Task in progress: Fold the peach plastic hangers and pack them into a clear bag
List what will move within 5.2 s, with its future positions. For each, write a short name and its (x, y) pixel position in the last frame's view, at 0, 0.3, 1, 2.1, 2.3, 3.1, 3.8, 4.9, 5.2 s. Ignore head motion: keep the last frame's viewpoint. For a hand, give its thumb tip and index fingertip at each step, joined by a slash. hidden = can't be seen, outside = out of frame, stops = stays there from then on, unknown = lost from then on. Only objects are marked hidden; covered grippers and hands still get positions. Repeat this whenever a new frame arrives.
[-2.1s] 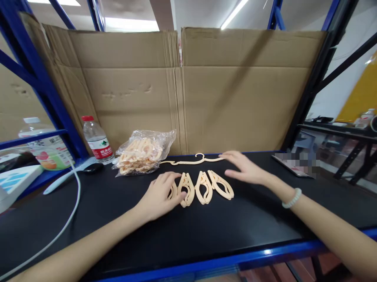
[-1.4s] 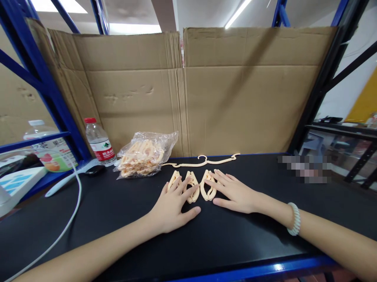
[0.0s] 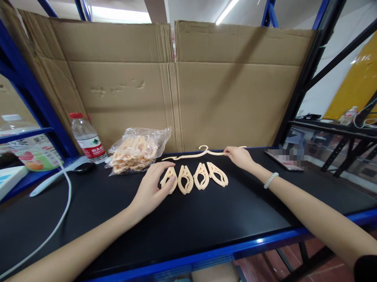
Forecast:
peach plastic folding hanger: (206, 152) (210, 138) (193, 146) (190, 159) (189, 155) (190, 186) (189, 197) (150, 192) (151, 184)
left hand: (174, 176)/(175, 166) (171, 171)/(171, 163) (158, 163)/(156, 159) (164, 167)/(163, 161) (162, 165)/(160, 160) (179, 180)/(176, 173) (179, 180)/(179, 177) (162, 174)/(159, 169) (182, 210)/(178, 181)
right hand: (226, 152)/(225, 155) (233, 143)/(231, 145) (221, 150)/(220, 153) (219, 154)/(215, 157) (216, 156)/(214, 154) (197, 181)/(188, 170) (191, 195)/(181, 186) (207, 170)/(201, 167) (202, 197)/(195, 176)

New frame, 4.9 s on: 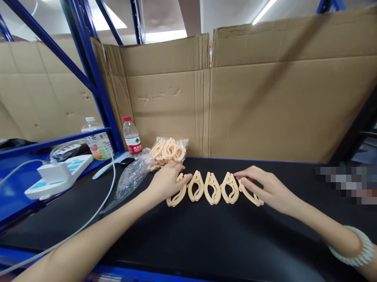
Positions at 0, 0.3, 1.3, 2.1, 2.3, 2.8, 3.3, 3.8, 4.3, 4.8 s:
peach plastic folding hanger: (177, 192) (179, 185) hidden (198, 172) stops
peach plastic folding hanger: (196, 186) (196, 184) (200, 171) (214, 167) stops
peach plastic folding hanger: (230, 188) (230, 187) (241, 170) stops
peach plastic folding hanger: (251, 192) (248, 185) (240, 174) (258, 178) (259, 176) stops
clear plastic bag: (131, 179) (131, 179) (131, 179) (211, 205) (241, 225) (244, 221) (237, 211) (234, 209) (228, 198) (236, 205)
left hand: (191, 176)/(188, 171) (210, 220)/(206, 187) (205, 185)/(212, 162) (228, 232)/(263, 222) outside/(278, 222) (237, 249)/(239, 202) (229, 220)/(228, 187) (216, 216)/(212, 201) (204, 207)/(210, 204) (215, 208)/(218, 211)
right hand: (242, 181)/(233, 177) (232, 210)/(224, 185) (237, 182)/(234, 167) (255, 164)/(249, 166) (254, 165)/(249, 167) (232, 217)/(227, 191) (229, 199)/(222, 180) (232, 223)/(231, 208) (238, 208)/(243, 214) (239, 199)/(237, 199)

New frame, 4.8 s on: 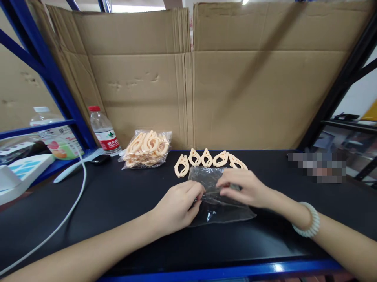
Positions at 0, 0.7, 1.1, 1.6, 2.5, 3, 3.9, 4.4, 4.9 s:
peach plastic folding hanger: (237, 163) (238, 164) (240, 170) (254, 195) (270, 223) (246, 242) (226, 199) (222, 181) (222, 182)
left hand: (197, 201)/(201, 203) (201, 207)/(210, 201) (198, 205)/(209, 204) (201, 206)/(217, 200) (214, 220)/(221, 217) (214, 220)/(223, 216) (217, 236)/(219, 198) stops
right hand: (221, 190)/(219, 189) (242, 160)/(227, 156) (252, 171)/(243, 168) (286, 232)/(265, 209) outside/(301, 259) outside (227, 231)/(228, 229) (230, 204)/(229, 206) (232, 155)/(219, 152)

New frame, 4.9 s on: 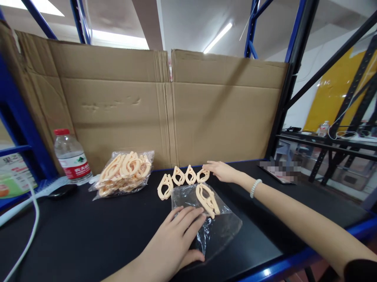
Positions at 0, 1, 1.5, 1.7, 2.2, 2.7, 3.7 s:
peach plastic folding hanger: (190, 175) (190, 175) (190, 175) (190, 175) (190, 175) (190, 175) (208, 175)
peach plastic folding hanger: (203, 175) (240, 218) (216, 212) (208, 210) (189, 205) (188, 200) (188, 200)
left hand: (203, 263)/(207, 219) (204, 255)/(208, 219) (203, 255)/(208, 220) (204, 257)/(209, 218) (203, 249)/(208, 216) (204, 253)/(210, 216) (201, 248)/(208, 215)
right hand: (214, 172)/(203, 169) (272, 256)/(251, 229) unknown

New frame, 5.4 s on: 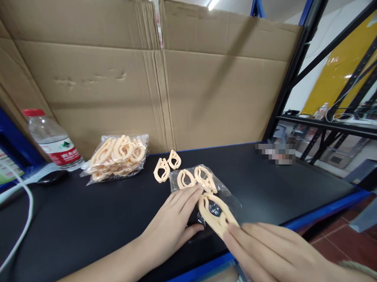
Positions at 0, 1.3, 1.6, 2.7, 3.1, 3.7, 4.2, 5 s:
peach plastic folding hanger: (174, 160) hidden (181, 163) (213, 165) (250, 211) (209, 195) (180, 183) (182, 182)
peach plastic folding hanger: (218, 216) (202, 179) stops

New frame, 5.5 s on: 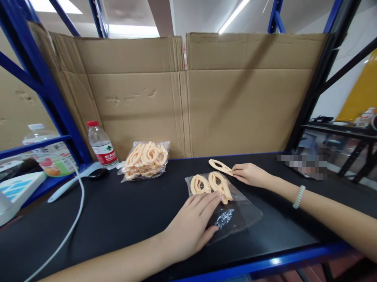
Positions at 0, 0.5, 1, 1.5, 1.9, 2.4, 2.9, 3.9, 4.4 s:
peach plastic folding hanger: (221, 167) (237, 179) (246, 200) (248, 203) (247, 204) (251, 222) (277, 227) (215, 191) (212, 193)
peach plastic folding hanger: (200, 186) (200, 186) (200, 186) (200, 186) (200, 186) (200, 186) (200, 186) (200, 186) (201, 197)
clear plastic bag: (223, 204) (223, 206) (222, 205) (221, 206) (221, 207) (222, 206) (219, 205) (223, 210) (218, 197)
left hand: (214, 226)/(223, 199) (216, 224)/(225, 199) (216, 223)/(225, 198) (217, 223)/(226, 198) (216, 223)/(226, 199) (217, 223)/(226, 198) (216, 223)/(226, 198) (192, 204)/(208, 197) (195, 208)/(195, 218)
right hand: (232, 174)/(229, 176) (247, 190)/(235, 185) (257, 227)/(239, 213) (263, 234)/(245, 225) (268, 233)/(245, 227) (282, 276)/(257, 258) outside/(315, 278) (268, 204)/(252, 196) (248, 196)/(249, 202)

